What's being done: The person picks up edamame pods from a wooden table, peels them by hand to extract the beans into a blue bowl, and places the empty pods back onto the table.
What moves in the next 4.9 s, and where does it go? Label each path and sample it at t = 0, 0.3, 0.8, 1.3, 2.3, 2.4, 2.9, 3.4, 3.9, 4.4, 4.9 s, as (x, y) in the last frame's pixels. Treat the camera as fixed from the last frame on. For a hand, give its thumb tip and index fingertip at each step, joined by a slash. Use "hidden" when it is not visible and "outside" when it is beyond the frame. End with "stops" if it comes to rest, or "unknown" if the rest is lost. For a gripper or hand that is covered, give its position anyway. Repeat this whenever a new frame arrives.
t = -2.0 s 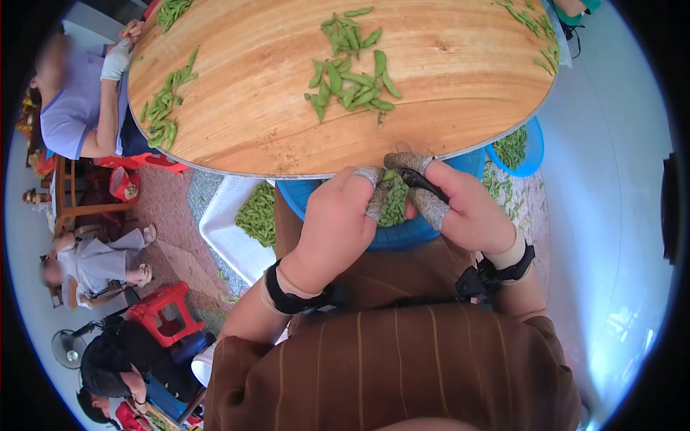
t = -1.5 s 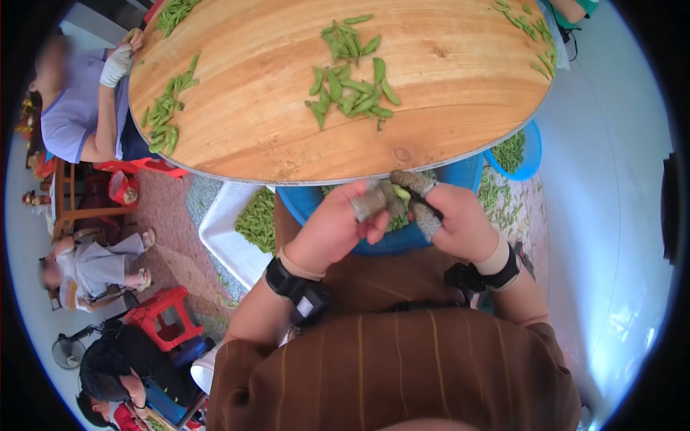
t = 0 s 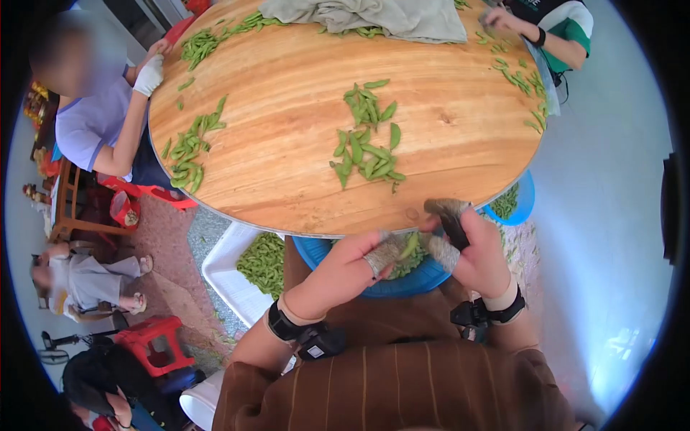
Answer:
small black peeling blade: (453, 227) (422, 238) (422, 243) (419, 252) (413, 259) (415, 258) (389, 182) (410, 209) (411, 210) (410, 235) (410, 239)
green edamame pod: (409, 247) (399, 229) (402, 243) (396, 249) hidden hidden hidden hidden hidden hidden hidden
green edamame pod: hidden hidden hidden hidden hidden hidden hidden (370, 202) (355, 179) (383, 222) (388, 236)
left hand: (393, 251)/(401, 257) (383, 239)/(389, 241) (393, 264)/(393, 252) (395, 259)/(397, 251) (396, 289)/(393, 288) (399, 295)/(398, 301) (258, 273)/(251, 266) (351, 239)/(362, 227) (360, 202)/(369, 192) (377, 237)/(383, 239) (371, 248)/(376, 235)
right hand: (435, 241)/(432, 213) (424, 259)/(407, 225) (420, 257)/(402, 246) (418, 268)/(401, 256) (401, 279)/(410, 268) (402, 281)/(406, 277) (376, 194)/(387, 182) (388, 219)/(399, 209) (399, 221)/(398, 204) (406, 252)/(395, 220) (407, 256)/(391, 240)

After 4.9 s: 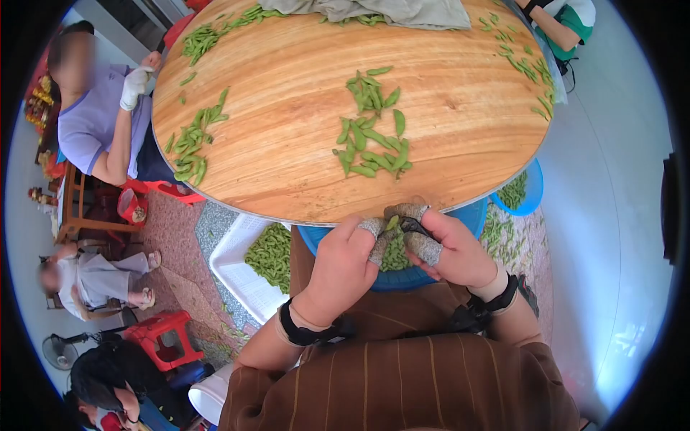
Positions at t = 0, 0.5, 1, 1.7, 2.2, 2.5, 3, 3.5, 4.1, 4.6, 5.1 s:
small black peeling blade: (415, 227) (422, 240) (433, 250) (418, 244) (418, 248) (410, 243) (390, 179) (415, 185) (416, 241) (416, 247) (416, 254)
green edamame pod: (392, 224) (401, 240) (407, 253) (393, 256) (366, 257) (348, 256) hidden hidden hidden hidden hidden
green edamame pod: (362, 170) (362, 170) (362, 170) (362, 170) (362, 170) (362, 170) (366, 180) (375, 202) (386, 230) (386, 236) (388, 244)
left hand: (376, 237)/(380, 223) (384, 253)/(384, 247) (397, 269)/(408, 270) (378, 270)/(391, 269) (397, 280)/(407, 283) (333, 274)/(336, 272) (313, 245)/(312, 233) (365, 230)/(365, 207) (374, 248)/(383, 235) (372, 254)/(381, 238) (372, 240)/(387, 243)
right hand: (412, 245)/(396, 228) (418, 252)/(406, 250) (419, 259)/(418, 231) (417, 259)/(421, 248) (407, 267)/(407, 264) (394, 258)/(404, 245) (383, 188)/(380, 168) (404, 195)/(406, 165) (414, 260)/(399, 232) (413, 262)/(390, 229) (407, 265)/(393, 240)

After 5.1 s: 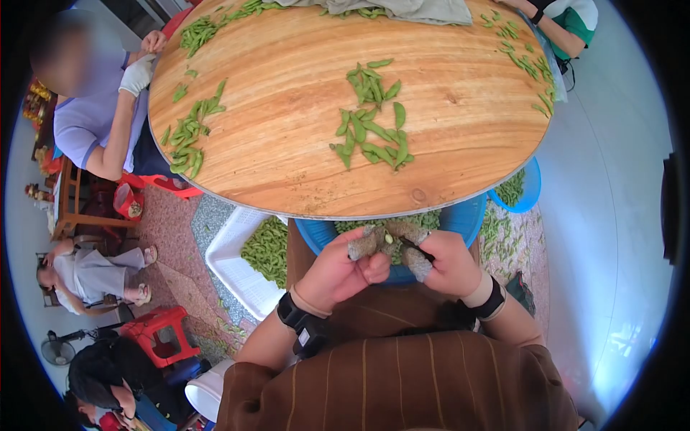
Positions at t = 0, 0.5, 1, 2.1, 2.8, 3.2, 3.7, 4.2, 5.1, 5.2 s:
small black peeling blade: (416, 249) (413, 246) (430, 166) (431, 228) (423, 228) (422, 236) (423, 232) (424, 242) (430, 155) (443, 155)
green edamame pod: (388, 238) (390, 251) (279, 258) hidden hidden hidden hidden hidden hidden hidden
green edamame pod: (402, 148) (402, 148) (402, 148) (390, 230) (396, 219) (404, 226) (399, 227) (401, 243) (289, 242) hidden
left hand: (372, 234)/(387, 237) (370, 249)/(384, 260) (275, 260)/(270, 254) (375, 237)/(386, 227) (383, 241)/(392, 225) (392, 248)/(401, 240) (372, 246)/(388, 233) (389, 246)/(400, 246) (283, 261)/(280, 242) (260, 263)/(254, 244)
right hand: (407, 260)/(393, 234) (398, 258)/(404, 244) (416, 180)/(417, 162) (414, 238)/(409, 217) (417, 247)/(406, 225) (416, 255)/(397, 233) (420, 245)/(402, 224) (415, 254)/(401, 247) (424, 162)/(426, 149) (428, 165)/(430, 151)

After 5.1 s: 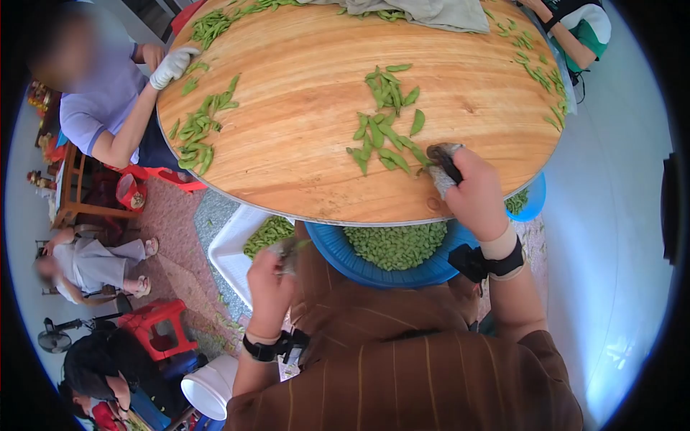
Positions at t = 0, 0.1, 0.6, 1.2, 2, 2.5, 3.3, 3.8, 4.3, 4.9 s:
small black peeling blade: (447, 165) (460, 166) (462, 220) (439, 234) (435, 241) (442, 246) (435, 252) (433, 204) (429, 182) (412, 160)
green edamame pod: (420, 156) (427, 156) (424, 236) (414, 224) (415, 237) (419, 250) (335, 259) (298, 261) hidden hidden
left hand: (293, 264)/(290, 244) (268, 264)/(262, 245) (400, 246)/(413, 228) (400, 244)/(410, 233) (404, 246)/(404, 232) (404, 265)/(409, 270) (399, 281)/(407, 279) (292, 270)/(286, 262) (338, 257)/(338, 244) (368, 256)/(372, 245)
right hand: (441, 172)/(443, 159) (445, 175)/(447, 161) (438, 242)/(433, 219) (436, 254)/(420, 230) (433, 251)/(416, 245) (426, 260)/(435, 240) (418, 272)/(423, 267) (416, 208)/(426, 198) (418, 190)/(420, 171) (410, 182)/(418, 163)

